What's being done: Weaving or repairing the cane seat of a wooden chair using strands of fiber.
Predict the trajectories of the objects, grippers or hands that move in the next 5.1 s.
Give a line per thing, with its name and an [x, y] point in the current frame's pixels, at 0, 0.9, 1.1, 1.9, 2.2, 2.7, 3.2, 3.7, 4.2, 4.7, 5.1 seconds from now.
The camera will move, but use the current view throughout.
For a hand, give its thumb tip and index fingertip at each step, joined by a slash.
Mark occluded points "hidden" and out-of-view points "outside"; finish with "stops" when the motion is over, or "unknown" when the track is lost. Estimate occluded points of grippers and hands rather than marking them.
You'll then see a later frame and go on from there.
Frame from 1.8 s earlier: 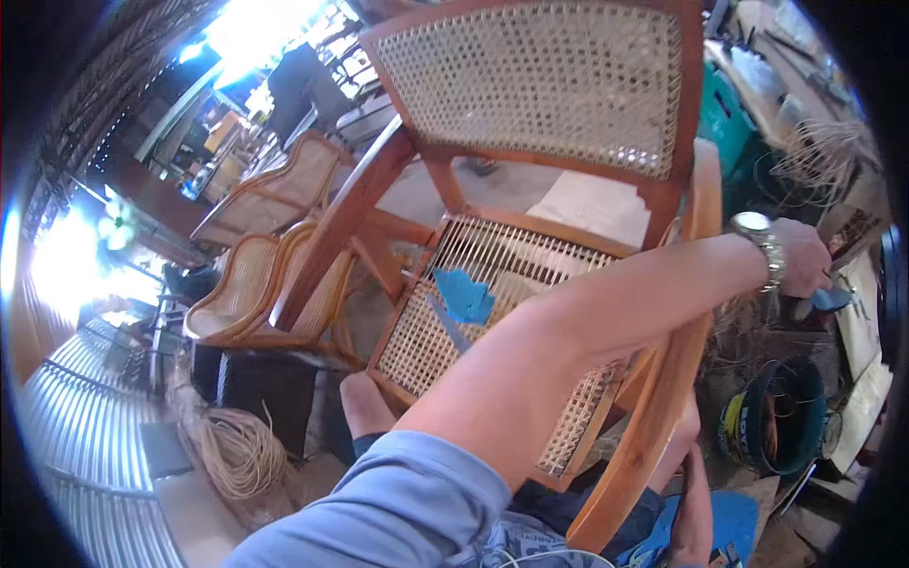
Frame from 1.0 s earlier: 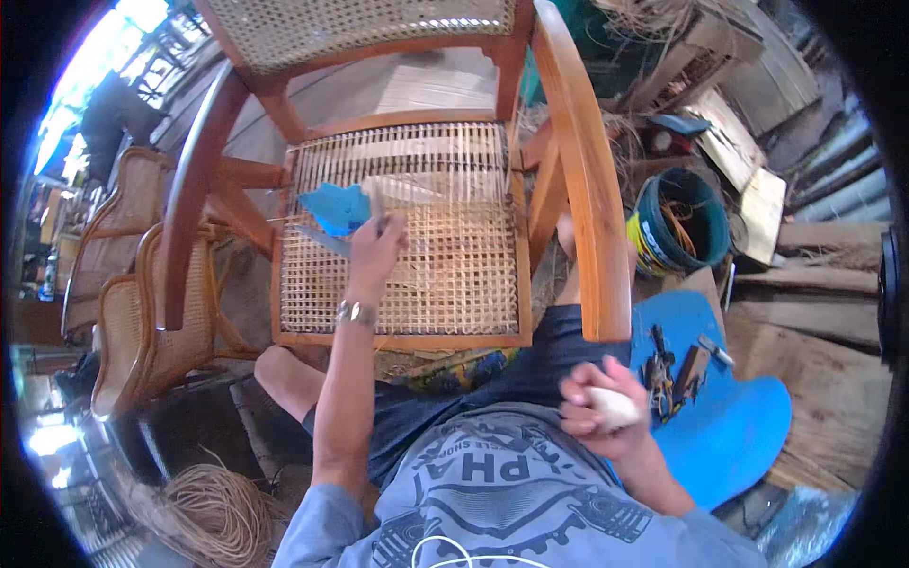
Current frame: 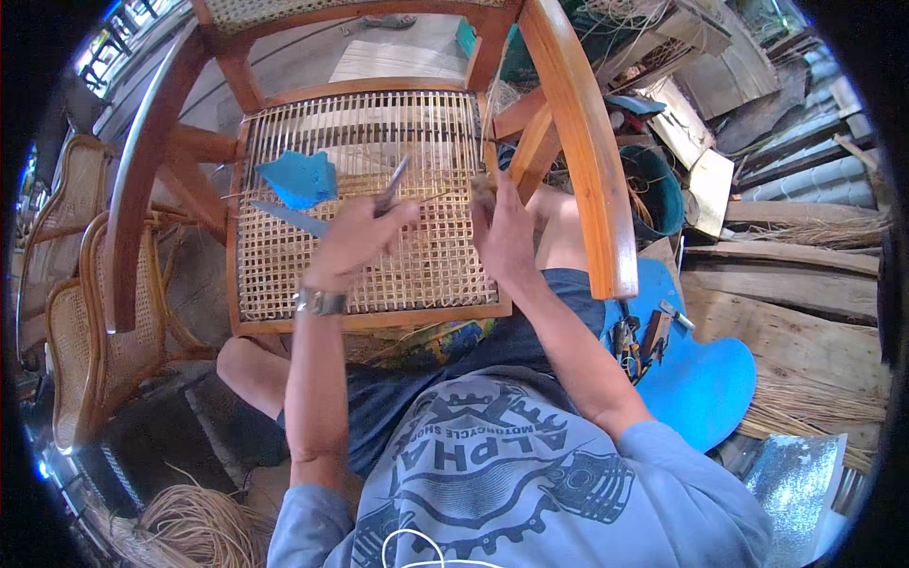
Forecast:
flat pointed metal blade tool: [391, 189] [290, 212] [374, 145] [290, 69] [385, 88] [339, 114] [457, 118] [324, 188] [308, 173] [410, 193] [403, 135]
small whitish rag: [483, 192] [463, 154] [450, 132] [468, 210] [483, 168] [470, 122] [473, 141] [475, 157] [477, 170] [425, 151] [438, 99]
long thin cane strand: [438, 196] [395, 179] [420, 128] [421, 133] [481, 121] [441, 101] [454, 99] [431, 178] [420, 167] [435, 174] [434, 135]
left hand: [420, 210]/[411, 230] [326, 212]/[349, 218] [395, 154]/[418, 150] [345, 74]/[364, 59] [425, 122]/[442, 106] [377, 141]/[396, 121] [475, 146]/[474, 129] [351, 187]/[366, 186] [350, 179]/[368, 173] [438, 189]/[439, 174] [427, 140]/[428, 142]
right hand: [479, 207]/[488, 174] [459, 135]/[460, 141] [444, 105]/[448, 114] [464, 203]/[475, 189] [481, 173]/[490, 162] [478, 124]/[472, 110] outside [489, 168]/[482, 148] [475, 172]/[475, 158] [404, 135]/[408, 139] [406, 115]/[431, 88]

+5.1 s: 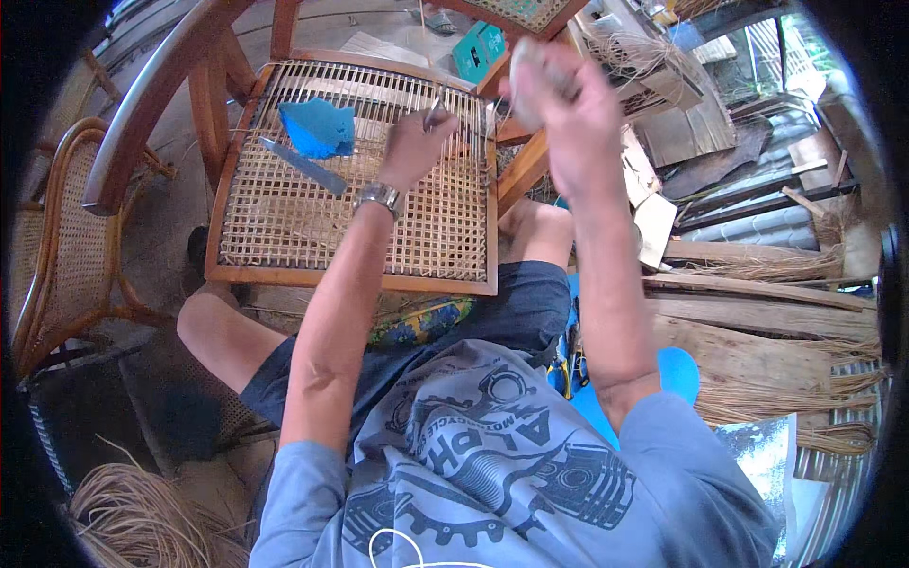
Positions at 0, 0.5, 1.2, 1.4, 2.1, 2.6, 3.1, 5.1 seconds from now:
flat pointed metal blade tool: [433, 114] [477, 114] [487, 117] [374, 164] [324, 183] [424, 178] [428, 176] [437, 166]
small whitish rag: [534, 80] [478, 167] [526, 119] [561, 87] [441, 193] [493, 223] hidden hidden
long thin cane strand: [483, 114] [492, 147] [523, 105] [510, 124] [483, 168] [472, 186] [468, 181] [399, 205]
left hand: [456, 123]/[451, 126] [493, 141]/[484, 141] [501, 139]/[499, 135] [406, 175]/[410, 170] [351, 179]/[359, 187] [433, 169]/[442, 181] [446, 164]/[442, 177] [451, 151]/[455, 169]
right hand: [516, 80]/[522, 72] [471, 163]/[483, 162] outside [581, 85]/[560, 69] [453, 211]/[447, 199] [500, 229]/[499, 215] [534, 211]/[526, 204] [492, 188]/[486, 184]

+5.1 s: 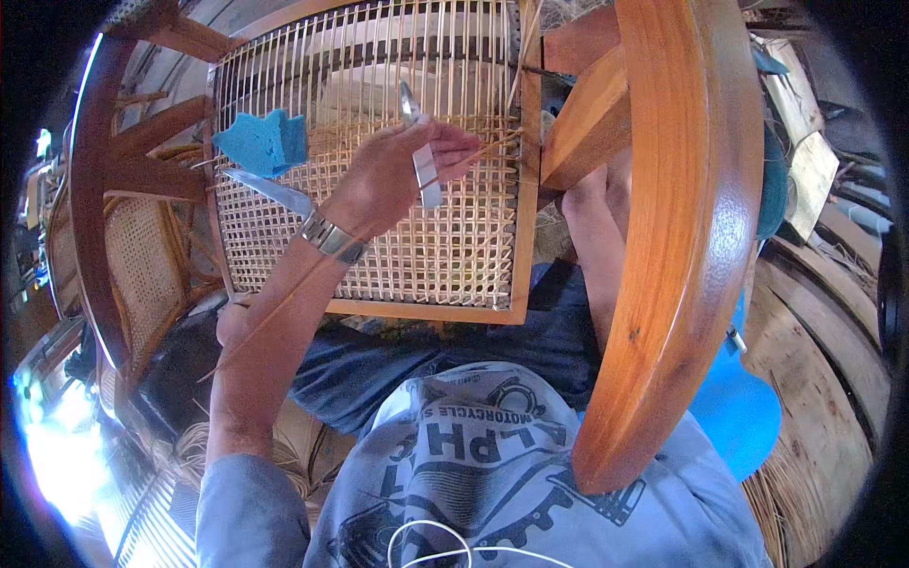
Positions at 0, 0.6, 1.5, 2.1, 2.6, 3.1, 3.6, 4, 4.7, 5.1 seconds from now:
flat pointed metal blade tool: [420, 148] [440, 134] [494, 170] [400, 193] [322, 326] [327, 216] [248, 293] [171, 361] [188, 370] [174, 353]
small whitish rag: hidden hidden hidden [504, 208] [458, 142] [482, 184] [501, 218] [438, 249] [427, 185] [441, 178]
long thin cane strand: [355, 239] [347, 235] [493, 195] [451, 208] [387, 266] [378, 258] [370, 252] [315, 280] [301, 265] hidden
left hand: [435, 120]/[463, 137] [465, 113]/[479, 131] [472, 197]/[468, 187] [414, 196]/[402, 201] [353, 346]/[365, 341] [368, 259]/[388, 243] [276, 284]/[286, 271] [200, 346]/[201, 321] [209, 349]/[212, 334] [211, 336]/[215, 321]
right hand: [573, 124]/[567, 113] [571, 123]/[567, 112] [694, 338]/[704, 314] [495, 217]/[505, 193] [465, 167]/[453, 124] [274, 367]/[242, 351] [505, 238]/[500, 220] [447, 258]/[436, 244] [439, 214]/[424, 206] [435, 215]/[428, 207]

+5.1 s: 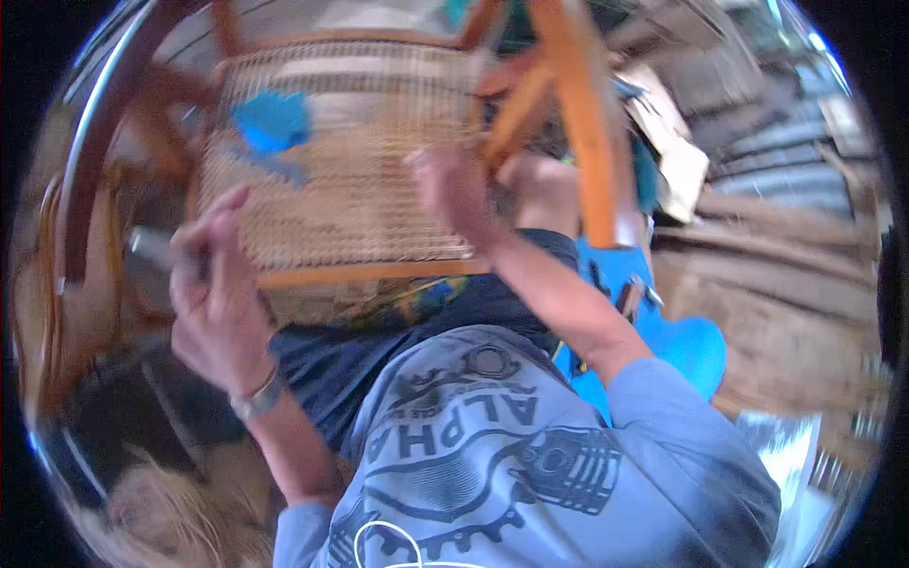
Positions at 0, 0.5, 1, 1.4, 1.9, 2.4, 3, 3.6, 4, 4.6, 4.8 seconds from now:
flat pointed metal blade tool: [165, 251] [179, 301] [182, 301] [177, 320] [182, 318] [242, 350] [262, 382] [269, 376] [275, 376] [276, 266] [326, 121]
small whitish rag: [416, 160] [630, 274] [653, 330] [628, 317] [638, 310] hidden hidden hidden hidden hidden hidden
long thin cane strand: hidden hidden hidden hidden hidden [337, 257] [355, 274] [332, 319] [406, 242] [371, 187] [394, 101]
left hand: [226, 230]/[231, 220] [201, 268]/[200, 256] [209, 272]/[209, 263] [200, 288]/[199, 277] [214, 297]/[205, 283] [265, 329]/[272, 327] [284, 363]/[287, 365] [294, 358]/[295, 363] [310, 357]/[313, 364] [320, 245]/[324, 247] [377, 118]/[379, 119]
right hand: [414, 186]/[408, 180] [625, 275]/[627, 266] [651, 325]/[654, 326] [632, 315]/[633, 312] [643, 329]/[645, 306] [619, 193]/[612, 190] [427, 215]/[415, 185] [351, 301]/[357, 294] [343, 340]/[348, 332] [382, 150]/[383, 141] [391, 58]/[394, 47]

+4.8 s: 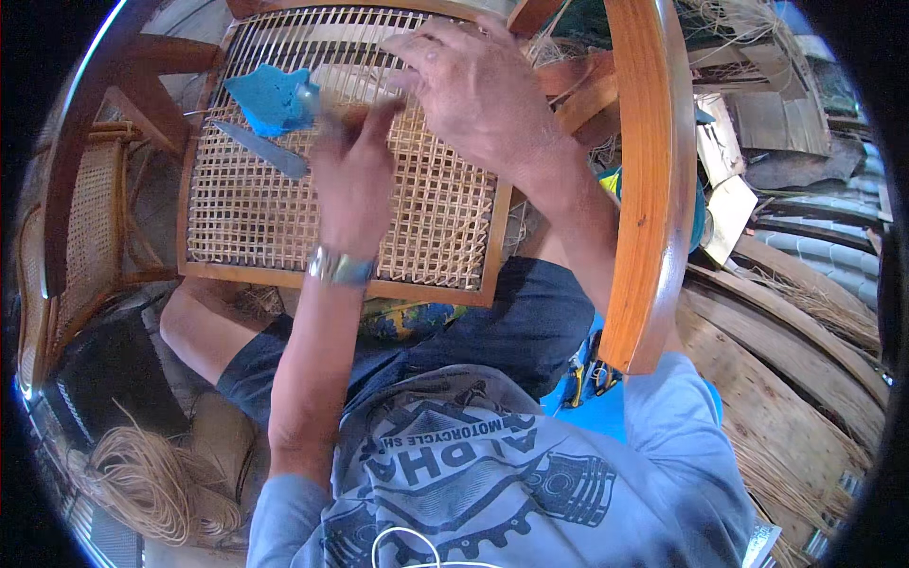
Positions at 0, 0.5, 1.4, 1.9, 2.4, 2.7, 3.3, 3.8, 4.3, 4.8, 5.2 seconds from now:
flat pointed metal blade tool: [324, 114] [388, 149] [472, 203] [488, 177] [485, 160] [492, 153] [489, 176] [485, 157] [484, 154] [476, 155] [471, 169]
long thin cane strand: [405, 99] [436, 128] [484, 135] [488, 136] [489, 134] [491, 136] [487, 141] [487, 136] [490, 136] [485, 135] [465, 142]
left hand: [386, 115]/[390, 115] [422, 147]/[427, 166] [484, 185]/[475, 191] [494, 172]/[487, 189] [487, 165]/[472, 178] [496, 167]/[477, 173] [498, 176]/[474, 189] [478, 174]/[451, 173] [479, 161]/[447, 172] [471, 156]/[442, 163] [495, 155]/[460, 164]
right hand: [397, 48]/[407, 31] [460, 112]/[454, 109] [506, 110]/[499, 108] [498, 113]/[492, 110] [500, 113]/[492, 111] [501, 116]/[496, 115] [500, 119]/[493, 117] [502, 119]/[492, 116] [485, 112]/[484, 112] [487, 117]/[485, 111] [495, 116]/[491, 111]

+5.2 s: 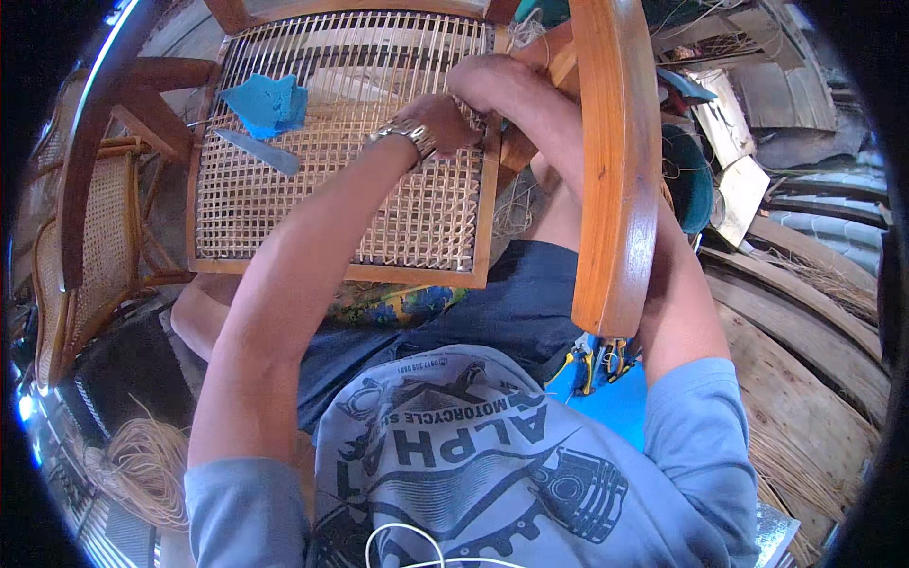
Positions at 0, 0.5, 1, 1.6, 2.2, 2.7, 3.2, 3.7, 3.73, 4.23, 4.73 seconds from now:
flat pointed metal blade tool: [459, 155] [454, 173] [449, 192] [458, 188] [411, 212] [363, 239] [400, 213] [433, 192] [436, 192] [445, 160] [440, 179]
long thin cane strand: [450, 129] [421, 140] [457, 129] [460, 134] [459, 131] [379, 140] [394, 166] [451, 141] stops
left hand: [481, 139]/[448, 151] [416, 152]/[377, 162] [453, 166]/[453, 173] [469, 151]/[457, 175] [463, 148]/[438, 155] [383, 226]/[359, 246] [375, 183]/[349, 208] [444, 172]/[439, 186] [445, 171]/[437, 184] [443, 185]/[424, 190] [452, 159]/[434, 177]
right hand: [478, 102]/[475, 98] [429, 139]/[424, 134] [486, 123]/[471, 117] [470, 112]/[467, 110] [480, 121]/[472, 119] [394, 89]/[393, 87] [406, 161]/[406, 158] [466, 125]/[460, 124] [469, 123]/[463, 123] [472, 113]/[465, 112] [471, 112]/[464, 110]

